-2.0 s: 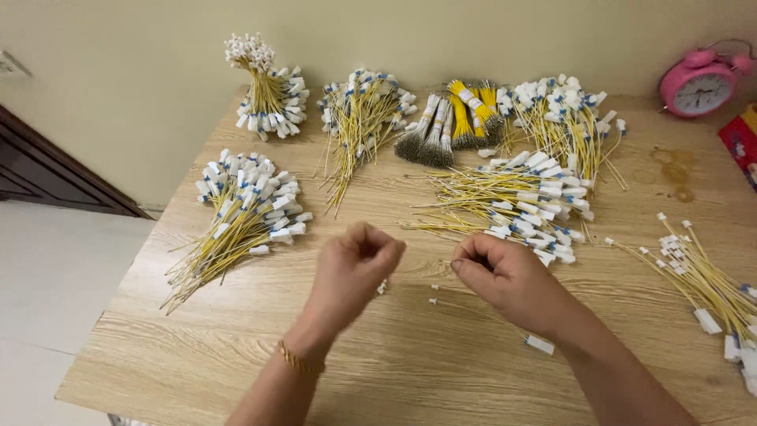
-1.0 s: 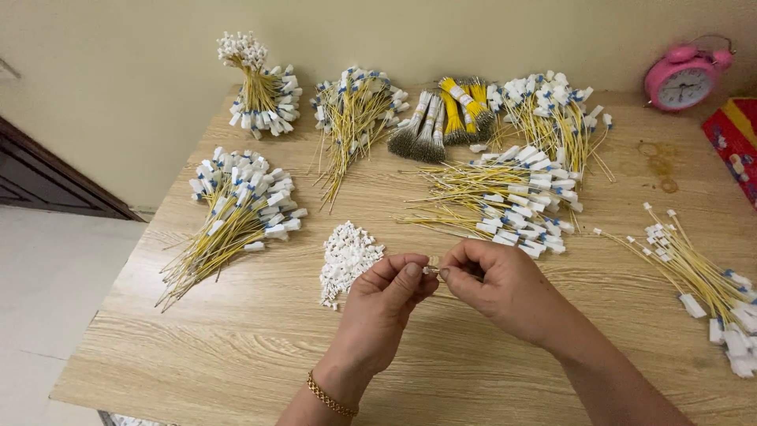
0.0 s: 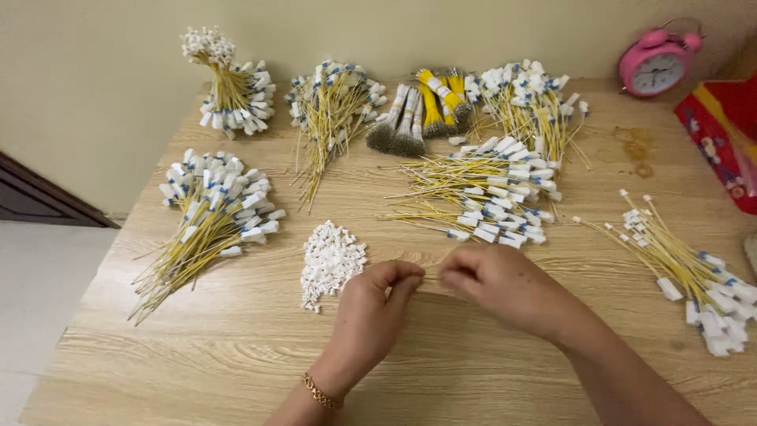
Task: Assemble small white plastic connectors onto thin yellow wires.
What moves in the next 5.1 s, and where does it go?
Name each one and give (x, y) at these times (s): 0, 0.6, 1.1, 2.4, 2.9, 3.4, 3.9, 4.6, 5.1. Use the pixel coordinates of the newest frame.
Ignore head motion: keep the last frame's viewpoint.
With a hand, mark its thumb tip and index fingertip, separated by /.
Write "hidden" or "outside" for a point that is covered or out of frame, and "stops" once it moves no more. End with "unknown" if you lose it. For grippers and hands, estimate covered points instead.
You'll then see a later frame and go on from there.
yellow wire with white and blue plug: hidden (437, 220) (465, 257) (422, 251) (418, 258) (422, 247) (423, 247) (424, 261) (432, 267)
left hand: (416, 284)/(423, 277) (422, 268)/(416, 246) (416, 265)/(416, 270) (407, 261)/(412, 262) (403, 266)/(406, 264) (341, 227)/(340, 216) (347, 229)/(346, 231) (404, 272)/(405, 261) (403, 272)/(410, 259)
right hand: (444, 281)/(442, 287) (468, 231)/(473, 230) (526, 263)/(516, 259) (431, 257)/(425, 257) (429, 264)/(425, 269) (432, 256)/(430, 257) (432, 258)/(428, 259) (434, 267)/(434, 275) (436, 273)/(439, 281)

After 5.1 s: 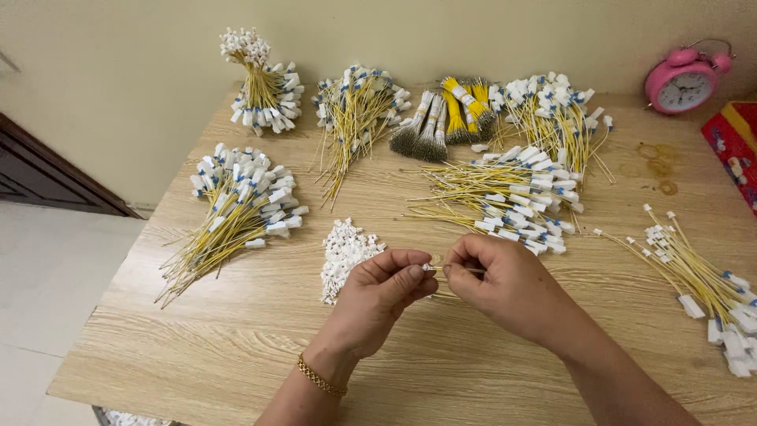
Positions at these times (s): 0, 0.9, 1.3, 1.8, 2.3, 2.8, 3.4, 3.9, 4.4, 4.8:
yellow wire with white and blue plug: (447, 269) (457, 273) (483, 300) (483, 300) hidden hidden hidden hidden hidden hidden
yellow wire with white and blue plug: hidden hidden hidden (454, 210) (459, 214) (462, 237) (432, 261) (431, 260) (433, 245) (437, 239)
small white plastic connector: (427, 267) (433, 273) (432, 277) (431, 282) (430, 287) (430, 287) hidden hidden hidden hidden
left hand: (417, 273)/(425, 260) (426, 278)/(430, 266) (426, 289)/(431, 284) (435, 289)/(439, 278) (443, 249)/(426, 204) (400, 254)/(401, 257) (426, 271)/(428, 266) (415, 267)/(420, 263) (351, 212)/(347, 205) (344, 222)/(344, 224)
right hand: (451, 275)/(453, 284) (444, 283)/(449, 288) (479, 262)/(477, 275) (486, 225)/(485, 213) (487, 218)/(495, 210) (512, 244)/(513, 221) (439, 266)/(432, 266) (441, 266)/(437, 269) (442, 252)/(438, 251) (448, 249)/(444, 250)

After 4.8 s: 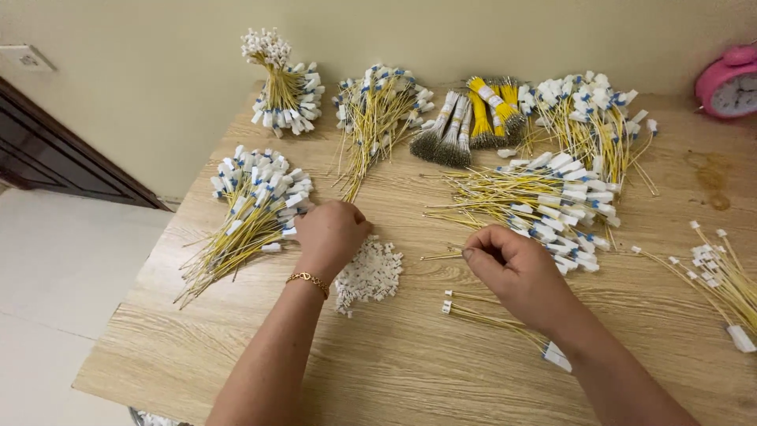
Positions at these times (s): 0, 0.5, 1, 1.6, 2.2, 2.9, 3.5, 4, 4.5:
yellow wire with white and blue plug: (459, 248) (461, 265) (469, 279) (458, 274) (457, 269) (461, 273) (463, 280) (463, 287) (504, 314)
small white plastic connector: hidden (429, 258) (444, 276) (446, 274) (446, 271) (443, 272) (444, 279) (452, 284) hidden
left hand: (363, 227)/(362, 229) (423, 257)/(425, 248) (432, 268)/(449, 268) (441, 279)/(448, 280) (441, 275)/(448, 280) (432, 273)/(445, 268) (431, 274)/(447, 273) (441, 282)/(452, 278) (452, 300)/(455, 293)
right hand: (470, 259)/(466, 260) (467, 275)/(464, 279) (470, 285)/(469, 293) (467, 284)/(462, 283) (464, 277)/(460, 275) (471, 280)/(466, 285) (467, 289)/(466, 294) (465, 293)/(462, 300) (534, 247)/(527, 245)

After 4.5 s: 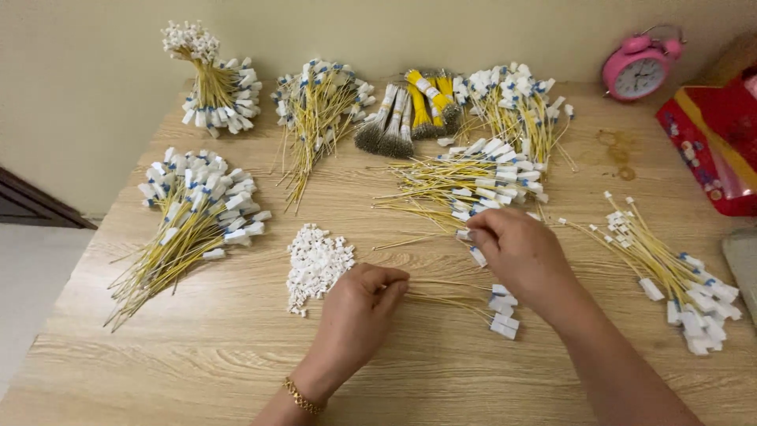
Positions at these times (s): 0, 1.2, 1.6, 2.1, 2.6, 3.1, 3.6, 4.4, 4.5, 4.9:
yellow wire with white and blue plug: (426, 239) (424, 238) (419, 243) (416, 254) (405, 260) (398, 274) (403, 249) (407, 257) (408, 257) (413, 260)
left hand: (403, 289)/(406, 282) (420, 249)/(421, 243) (414, 250)/(419, 246) (389, 268)/(394, 270) (394, 270)/(398, 269) (391, 277)/(392, 290) (348, 239)/(344, 229) (388, 261)/(388, 249) (389, 266)/(393, 252) (390, 268)/(398, 253)
right hand: (476, 232)/(470, 231) (454, 240)/(447, 225) (439, 264)/(432, 217) (430, 253)/(424, 245) (417, 267)/(410, 266) (410, 281)/(405, 278) (414, 255)/(410, 260) (416, 263)/(414, 268) stops

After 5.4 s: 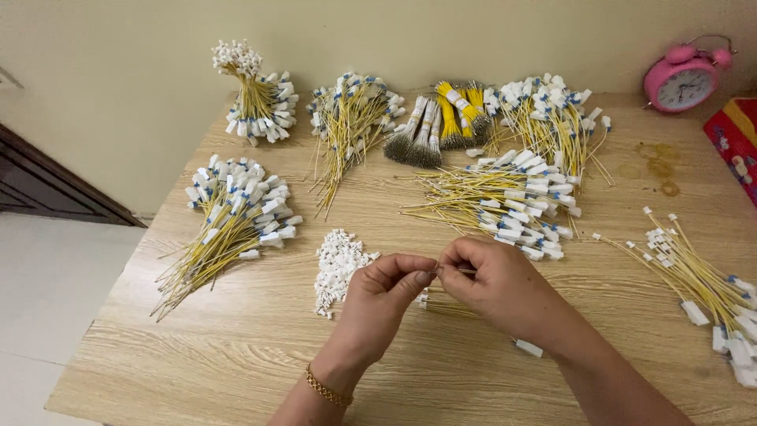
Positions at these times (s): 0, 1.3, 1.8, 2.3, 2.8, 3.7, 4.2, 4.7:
yellow wire with white and blue plug: (447, 270) (471, 306) (471, 306) hidden hidden hidden hidden hidden
yellow wire with white and blue plug: hidden (459, 265) (445, 259) (419, 266) (417, 273) (429, 257) (426, 263) (429, 268)
left hand: (426, 279)/(434, 270) (464, 274)/(463, 255) (401, 270)/(406, 275) (412, 277)/(416, 275) (406, 276)/(407, 290) (356, 235)/(351, 233) (402, 268)/(404, 261) (403, 264)/(412, 259)
right hand: (445, 277)/(447, 282) (480, 278)/(482, 260) (497, 260)/(492, 238) (431, 272)/(426, 272) (427, 284)/(422, 281) (439, 267)/(433, 267) (436, 271)/(432, 277) (436, 277)/(434, 281)

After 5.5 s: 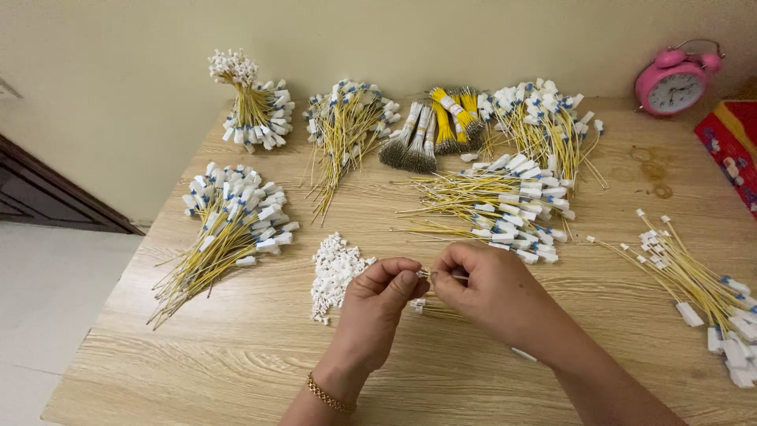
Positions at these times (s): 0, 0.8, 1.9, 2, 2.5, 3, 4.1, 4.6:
yellow wire with white and blue plug: (440, 275) (431, 277) (481, 345) stops
yellow wire with white and blue plug: hidden hidden (458, 225) (459, 225) (461, 278) (424, 274) (404, 281) (410, 268)
left hand: (412, 278)/(416, 270) (420, 282)/(423, 275) (430, 305)/(433, 292) (429, 306)/(433, 294) (457, 285)/(455, 281) (400, 285)/(406, 288) (391, 285)/(394, 293) (338, 237)/(340, 230)
right hand: (435, 282)/(442, 291) (434, 286)/(437, 292) (501, 233)/(499, 220) (503, 231)/(503, 228) (484, 289)/(470, 285) (455, 266)/(447, 255) (415, 292)/(413, 291) (417, 277)/(416, 278)

